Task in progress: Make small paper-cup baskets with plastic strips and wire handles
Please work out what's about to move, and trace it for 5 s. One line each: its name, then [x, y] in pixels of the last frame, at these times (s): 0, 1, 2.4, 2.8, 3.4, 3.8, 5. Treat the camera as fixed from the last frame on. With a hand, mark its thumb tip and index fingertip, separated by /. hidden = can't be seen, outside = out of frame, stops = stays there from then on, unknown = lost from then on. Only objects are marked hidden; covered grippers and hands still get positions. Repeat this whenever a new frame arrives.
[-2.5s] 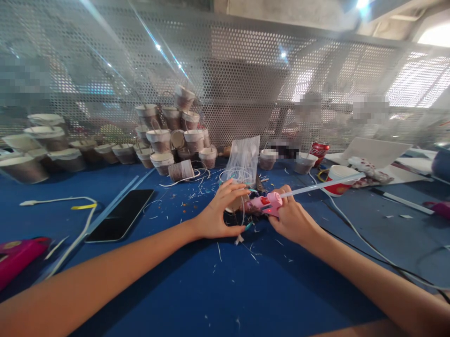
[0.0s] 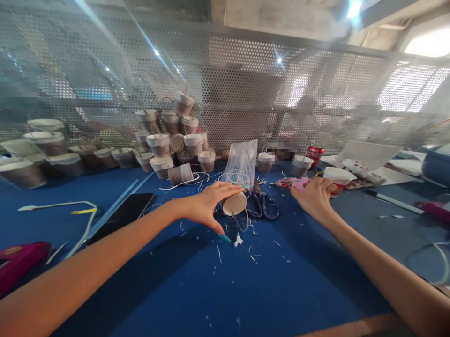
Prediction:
paper-cup basket with wire handle: [233, 202] [229, 197] [229, 198] [230, 197] [239, 196] [242, 192] [222, 189]
left hand: [222, 234]/[246, 190] [223, 209]/[233, 183] [221, 209]/[235, 184] [223, 210]/[235, 183] [245, 215]/[237, 181] [241, 214]/[235, 174] [226, 202]/[220, 177]
right hand: [292, 188]/[309, 179] [244, 210]/[250, 215] [244, 207]/[251, 216] [242, 211]/[252, 214] [239, 217]/[244, 188] [244, 213]/[243, 183] [288, 191]/[306, 187]

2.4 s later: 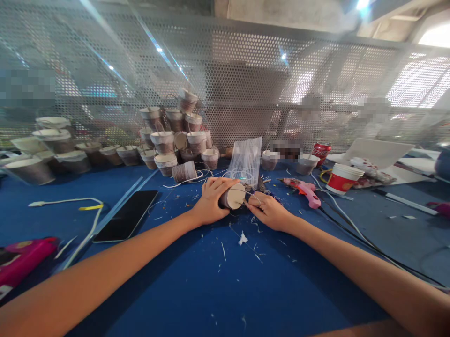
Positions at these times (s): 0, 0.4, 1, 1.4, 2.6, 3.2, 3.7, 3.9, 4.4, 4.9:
paper-cup basket with wire handle: [233, 196] [234, 195] [244, 194] [246, 190] [226, 187] [230, 192] stops
pink hot glue gun: [304, 190] [304, 190] [304, 190] [304, 190] [301, 185] [282, 179] [269, 186] stops
left hand: [225, 207]/[239, 182] [226, 208]/[239, 180] [250, 213]/[241, 179] [245, 213]/[240, 171] [230, 199]/[224, 175] [227, 199]/[234, 180] [230, 205]/[235, 180] stops
right hand: [249, 205]/[255, 214] [246, 209]/[256, 212] [243, 216]/[249, 186] [249, 211]/[247, 181] [293, 190]/[312, 186] [284, 191]/[288, 182] [271, 195]/[275, 190] [274, 196]/[274, 192] [277, 195]/[274, 192] [273, 195]/[273, 191]

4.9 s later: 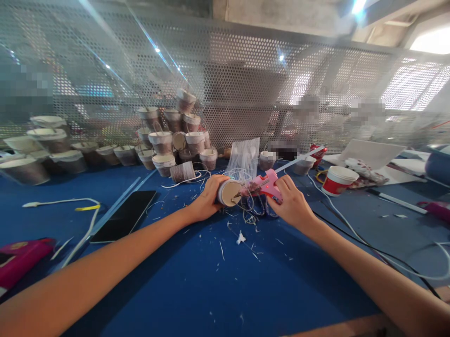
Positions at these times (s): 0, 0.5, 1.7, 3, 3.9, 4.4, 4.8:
pink hot glue gun: [266, 184] [266, 184] [267, 185] [267, 181] [274, 187] [282, 191] [282, 191]
right hand: [270, 195]/[271, 191] [268, 195]/[272, 190] [269, 194]/[272, 191] [269, 192]/[272, 186] [269, 201]/[266, 185] [249, 208]/[256, 213] [250, 209]/[254, 218]

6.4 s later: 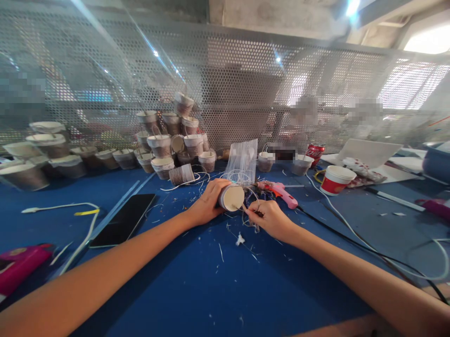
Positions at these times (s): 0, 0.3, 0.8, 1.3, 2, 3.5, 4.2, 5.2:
paper-cup basket with wire handle: [231, 198] [232, 196] [235, 198] [230, 206] [228, 215] [234, 191] stops
left hand: [228, 205]/[233, 185] [230, 207]/[233, 184] [231, 214]/[235, 184] [220, 209]/[235, 201] [221, 219]/[236, 213] [236, 206]/[232, 174] [237, 208]/[232, 178] [236, 209]/[229, 177]
right hand: [247, 210]/[253, 222] [245, 212]/[253, 218] [265, 199]/[258, 205] [258, 197]/[260, 199] [255, 203]/[266, 215] [259, 208]/[265, 213] [260, 203]/[262, 213] [260, 211]/[263, 208]

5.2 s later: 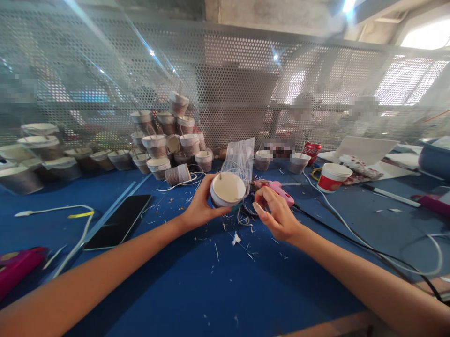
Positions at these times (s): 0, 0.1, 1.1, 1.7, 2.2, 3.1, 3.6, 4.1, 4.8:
paper-cup basket with wire handle: [228, 190] [228, 190] [209, 163] [197, 167] [197, 172] [204, 174] stops
paper-cup basket with wire handle: [298, 162] [298, 162] [298, 162] [298, 162] [298, 162] [298, 162] [297, 155] [294, 155] [287, 154]
left hand: [231, 208]/[224, 176] [231, 208]/[223, 177] [212, 179]/[203, 150] [201, 175]/[181, 156] [212, 174]/[204, 154] [236, 181]/[232, 166] [235, 180]/[233, 173] stops
right hand: [254, 210]/[257, 207] [253, 212]/[255, 207] [243, 211]/[248, 185] [249, 199]/[251, 178] [254, 199]/[251, 179] [267, 181]/[265, 178] [283, 153]/[304, 145] unknown

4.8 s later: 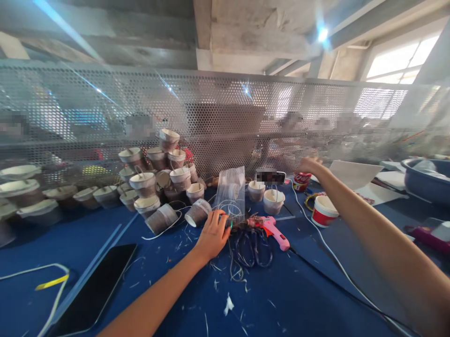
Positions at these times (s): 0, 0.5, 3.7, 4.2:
red drink can: [302, 181] [302, 180] [252, 182] [252, 182]
red and white paper cup: [326, 212] [326, 212] [326, 209] [318, 201]
right hand: [289, 173]/[294, 164] [295, 173]/[300, 166] [310, 206]/[331, 199] [302, 205]/[330, 199]

